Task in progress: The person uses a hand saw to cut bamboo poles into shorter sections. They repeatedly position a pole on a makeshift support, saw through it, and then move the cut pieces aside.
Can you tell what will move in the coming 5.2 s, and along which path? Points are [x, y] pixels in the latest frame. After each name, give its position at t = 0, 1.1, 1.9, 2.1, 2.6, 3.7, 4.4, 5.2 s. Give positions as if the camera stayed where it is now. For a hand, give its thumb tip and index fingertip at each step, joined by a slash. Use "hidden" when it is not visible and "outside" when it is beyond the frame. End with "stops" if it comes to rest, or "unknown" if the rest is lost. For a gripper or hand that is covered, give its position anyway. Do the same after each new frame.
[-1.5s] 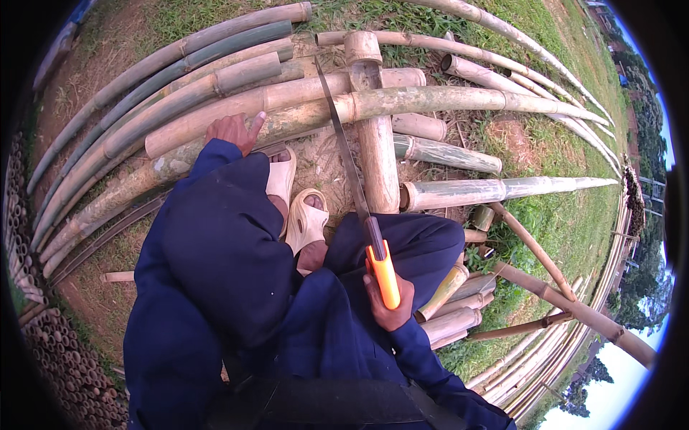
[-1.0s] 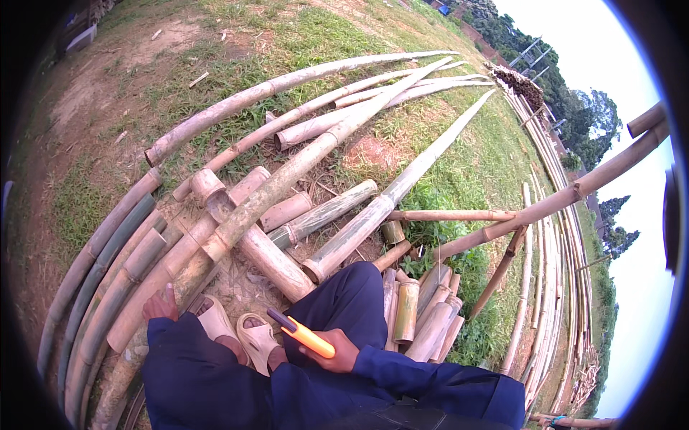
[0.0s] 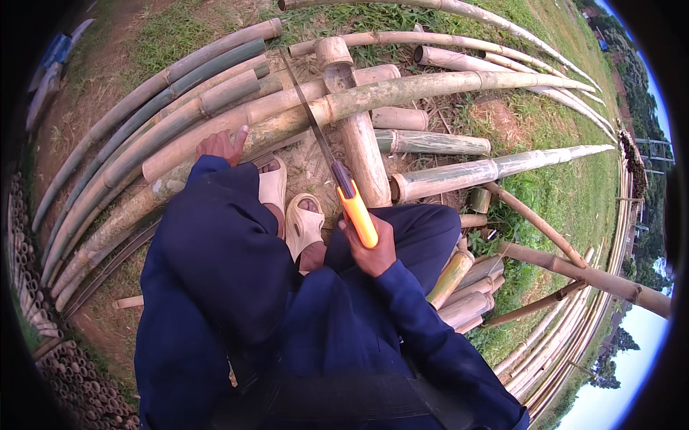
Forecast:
hand saw with orange handle: [337, 170] [341, 176] [343, 170] [324, 141] [320, 130] [321, 133] [359, 214] [320, 124]
left hand: [244, 124]/[225, 131] [242, 129]/[224, 136] [249, 128]/[231, 134] [244, 128]/[225, 134] [247, 129]/[228, 136] [244, 125]/[227, 131] [245, 128]/[229, 135] [259, 127]/[242, 143]
right hand: [342, 226]/[346, 220] [346, 232]/[350, 219] [349, 221]/[352, 213] [329, 196]/[334, 191] [324, 183]/[331, 183] [325, 185]/[332, 183] [369, 272]/[374, 254] [341, 174]/[345, 181]

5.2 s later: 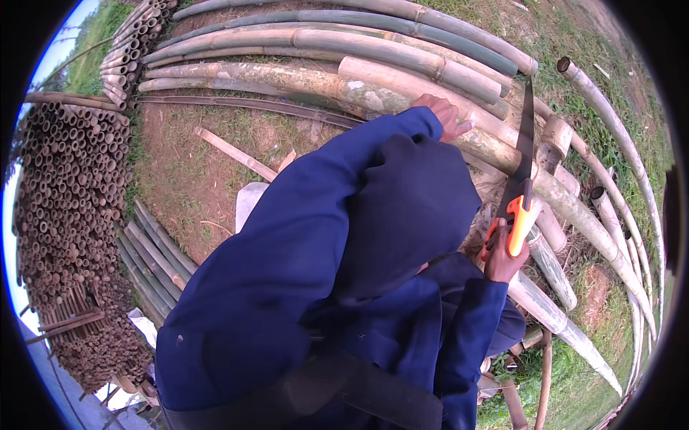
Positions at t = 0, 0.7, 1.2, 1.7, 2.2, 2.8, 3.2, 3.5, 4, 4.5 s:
hand saw with orange handle: [520, 177] [498, 238] [503, 214] [512, 193] [521, 178] [511, 202] [518, 177] [478, 273] [480, 271] [482, 261]
left hand: [472, 126]/[443, 120] [463, 114]/[436, 105] [458, 112]/[435, 99] [461, 113]/[438, 101] [461, 113]/[437, 101] [459, 110]/[436, 99] [465, 115]/[442, 101] [459, 117]/[436, 105] stops
right hand: [500, 227]/[496, 233] [471, 278]/[478, 272] [475, 256]/[479, 254] [482, 241]/[485, 241] [487, 223]/[489, 227] [482, 247]/[487, 245] [489, 217]/[489, 221] [451, 306]/[465, 295] [450, 308]/[462, 297] [456, 297]/[469, 286]

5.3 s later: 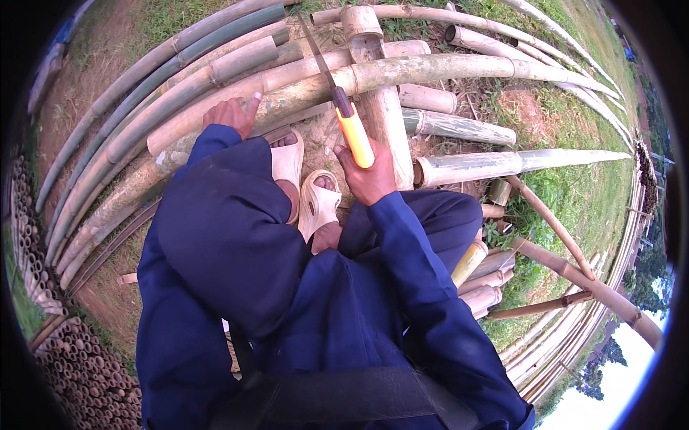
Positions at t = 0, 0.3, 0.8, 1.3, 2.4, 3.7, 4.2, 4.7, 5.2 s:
hand saw with orange handle: [339, 97] [380, 202] [377, 195] [375, 193] [341, 104] [381, 203] [381, 207] [382, 219] [382, 215]
left hand: [255, 96]/[237, 104] [257, 102]/[239, 110] [255, 104]/[238, 112] [255, 101]/[237, 109] [257, 104]/[237, 115] [284, 133]/[266, 97] stops
right hand: [344, 158]/[349, 158] [386, 253]/[388, 234] [380, 248]/[383, 230] [377, 245]/[381, 227] [347, 157]/[352, 148] [385, 258]/[388, 244] [385, 261]/[389, 244] [387, 272]/[390, 257] [386, 265]/[389, 250]

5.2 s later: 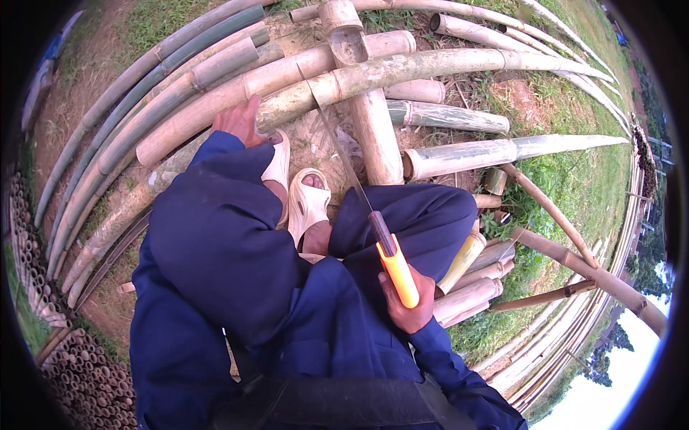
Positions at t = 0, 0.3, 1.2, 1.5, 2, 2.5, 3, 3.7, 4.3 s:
hand saw with orange handle: [371, 212] [343, 149] [334, 135] [362, 193] [351, 168] [397, 139] [483, 137] [499, 134] [473, 115]
long thick bamboo pole: [361, 78] [369, 78] [367, 77] [365, 77] [372, 88] [423, 30] [423, 30] [445, 30] [431, 32]
mottled bamboo section: hidden hidden hidden hidden hidden [150, 139] [155, 161] [123, 192] [123, 192]
left hand: [271, 134]/[256, 100] [275, 136]/[256, 101] [269, 128]/[256, 95] [260, 132]/[255, 96] [267, 143]/[259, 106] [232, 98]/[223, 63] [235, 106]/[226, 74] [298, 50]/[295, 36] [282, 79]/[275, 65]
right hand: [377, 263]/[379, 248] [350, 204]/[356, 196] [341, 189]/[346, 182] [368, 249]/[372, 234] [356, 222]/[361, 211] [398, 217]/[405, 202] [465, 204]/[461, 214] [458, 149]/[469, 148] [433, 139]/[443, 138]

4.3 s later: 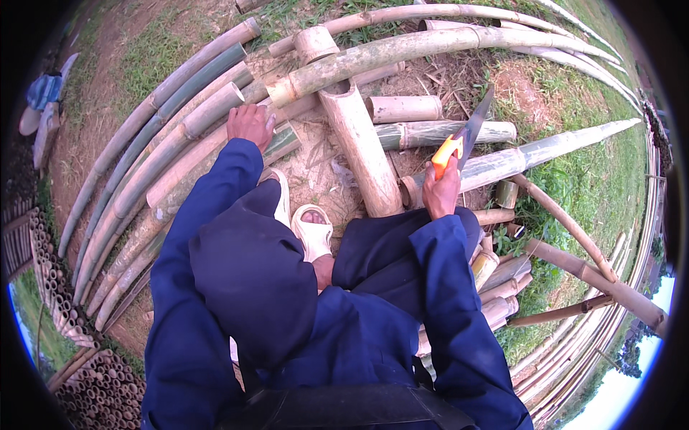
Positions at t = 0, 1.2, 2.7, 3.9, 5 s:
hand saw with orange handle: [465, 137] [451, 139] [426, 146] stops
long thick bamboo pole: [415, 45] [410, 47] [451, 117] [421, 76] [325, 70]
left hand: [271, 118]/[263, 104] [277, 96]/[280, 92] [323, 64]/[322, 64] [256, 182]/[247, 147] [282, 119]/[263, 78]
right hand: [430, 163]/[441, 160] [412, 178]/[425, 169] [413, 133]/[398, 120] [432, 137]/[437, 82] [388, 207]/[382, 176]

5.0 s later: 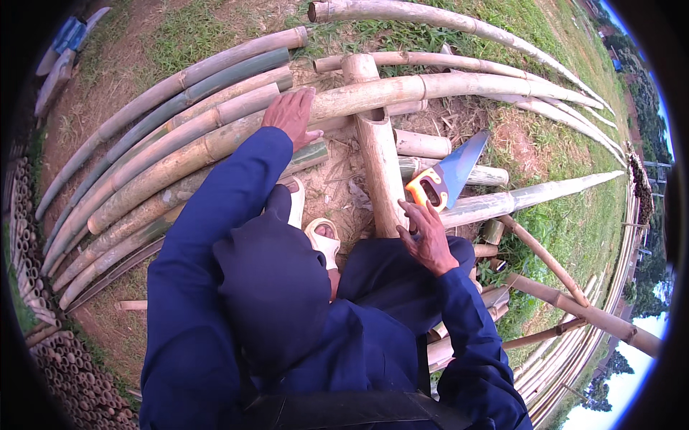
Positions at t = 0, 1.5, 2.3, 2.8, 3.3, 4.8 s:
long thick bamboo pole: [361, 97] [290, 120] [264, 123] [281, 114] [282, 120] [282, 120]
long thin bamboo strip: [118, 269] [118, 269] [118, 269] [118, 269] [207, 220] [121, 271]
left hand: [317, 132]/[309, 88] [161, 176]/[152, 155] [312, 133]/[307, 103] [185, 176]/[186, 139] [174, 233]/[172, 234] [178, 207]/[185, 211]
right hand: [402, 229]/[403, 201] [394, 232]/[393, 206] [425, 258]/[433, 232] [418, 257]/[422, 233] [300, 183]/[303, 178] [309, 189]/[301, 170]

